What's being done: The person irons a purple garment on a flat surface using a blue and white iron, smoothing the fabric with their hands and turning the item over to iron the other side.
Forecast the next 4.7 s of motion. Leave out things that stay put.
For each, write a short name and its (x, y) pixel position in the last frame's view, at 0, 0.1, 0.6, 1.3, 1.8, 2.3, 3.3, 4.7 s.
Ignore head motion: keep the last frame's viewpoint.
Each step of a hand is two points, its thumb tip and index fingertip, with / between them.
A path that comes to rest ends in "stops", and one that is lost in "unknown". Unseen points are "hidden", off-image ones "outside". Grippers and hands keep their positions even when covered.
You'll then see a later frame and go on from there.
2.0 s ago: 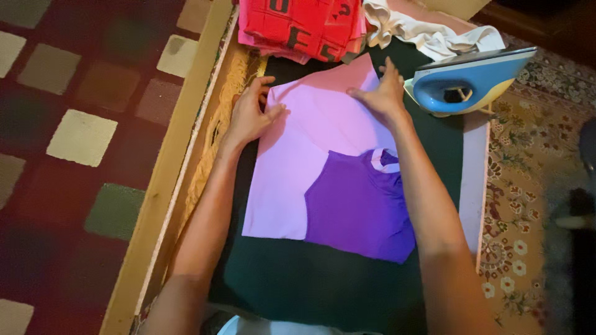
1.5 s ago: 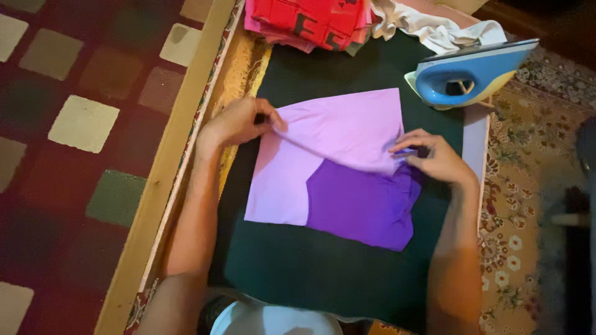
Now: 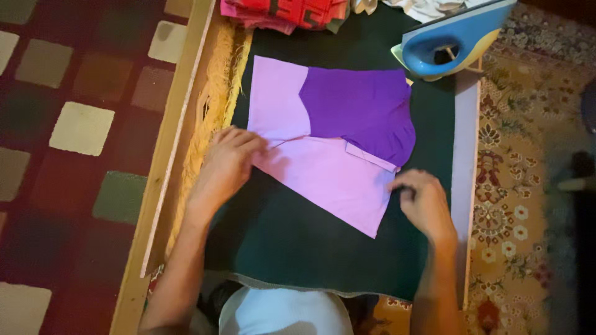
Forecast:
blue and white iron: (453, 42) (453, 42) (453, 42) (341, 102) (355, 107) (391, 132) (284, 110) (325, 161)
left hand: (248, 153)/(265, 148) (280, 143)/(291, 129) (311, 123)/(298, 89) (309, 120)/(290, 80) (312, 137)/(282, 81) (299, 132)/(263, 80) (256, 154)/(232, 122) (265, 160)/(258, 127)
right hand: (404, 187)/(390, 182) (382, 155)/(379, 142) (435, 79)/(479, 71) (325, 100)/(335, 70) (337, 105)/(349, 80) (374, 123)/(386, 101) (279, 125)/(269, 95) (311, 177)/(317, 143)

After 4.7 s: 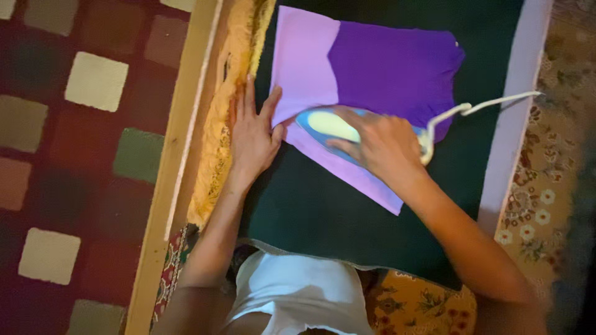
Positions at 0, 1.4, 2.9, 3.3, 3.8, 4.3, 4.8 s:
purple and lilac garment: (359, 98) (359, 98) (369, 76) (363, 94) (359, 100) (358, 103) (371, 108)
blue and white iron: (349, 135) (381, 193) (371, 117) (361, 156) (377, 204) outside (584, 2)
left hand: (283, 125)/(277, 88) (305, 154)/(320, 137) (277, 120)/(284, 111) (276, 125)/(278, 116) (275, 129)/(282, 118) (412, 124)/(422, 112) (398, 169)/(408, 157)
right hand: (331, 150)/(341, 113) (357, 197)/(375, 167) (341, 121)/(368, 106) (339, 164)/(359, 135) (354, 214)/(364, 183) (567, 84)/outside (539, 24)/(583, 23)

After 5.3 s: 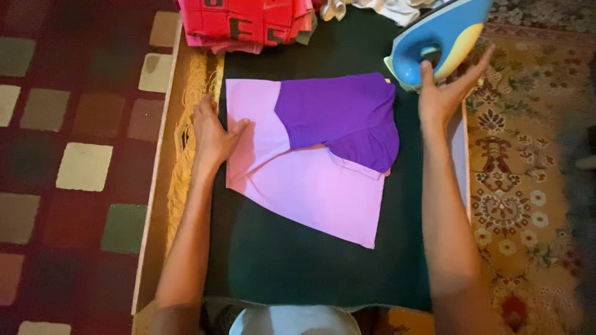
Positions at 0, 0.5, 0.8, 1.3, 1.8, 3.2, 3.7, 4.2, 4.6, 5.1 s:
purple and lilac garment: (312, 151) (315, 143) (316, 133) (310, 136) (303, 157) (270, 153) stops
blue and white iron: (440, 42) (434, 51) (434, 51) (434, 51) (434, 51) (326, 104) (298, 119) (308, 126) (289, 100) (320, 77)
left hand: (247, 119)/(212, 90) (261, 94)/(246, 67) (262, 67)/(249, 50) (230, 146)/(238, 144) (237, 216)/(239, 213) (281, 102)/(284, 80) (248, 89)/(241, 71) (236, 90)/(229, 80) (225, 94)/(222, 81) (299, 124)/(292, 96)
right hand: (428, 68)/(490, 53) (366, 96)/(377, 79) (391, 77)/(396, 58) (415, 167)/(419, 158) (405, 223)/(395, 213) (332, 97)/(334, 72) (305, 120)/(305, 93) (316, 123)/(315, 97) (293, 92)/(303, 67) (326, 75)/(331, 48)

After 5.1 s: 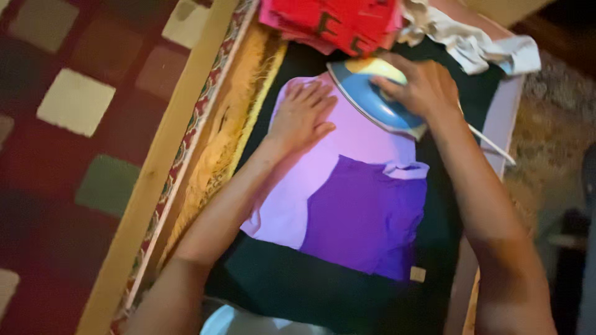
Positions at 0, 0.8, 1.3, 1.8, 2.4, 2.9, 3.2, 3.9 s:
blue and white iron: (377, 91) (377, 72) (383, 207) (368, 208) (345, 207) (332, 210) (326, 185) (386, 189)
left hand: (334, 130)/(334, 100) (316, 118)/(313, 86) (321, 115)/(322, 83) (303, 183)/(293, 147) (290, 185)/(274, 151) (277, 177)/(271, 149) (277, 175)/(264, 144) (271, 174)/(258, 144)
right hand: (375, 88)/(384, 62) (375, 55)/(388, 32) (386, 199)/(400, 169) (367, 193)/(376, 163) (338, 188)/(345, 158) (320, 197)/(322, 163) (328, 179)/(334, 150) (391, 176)/(405, 153)

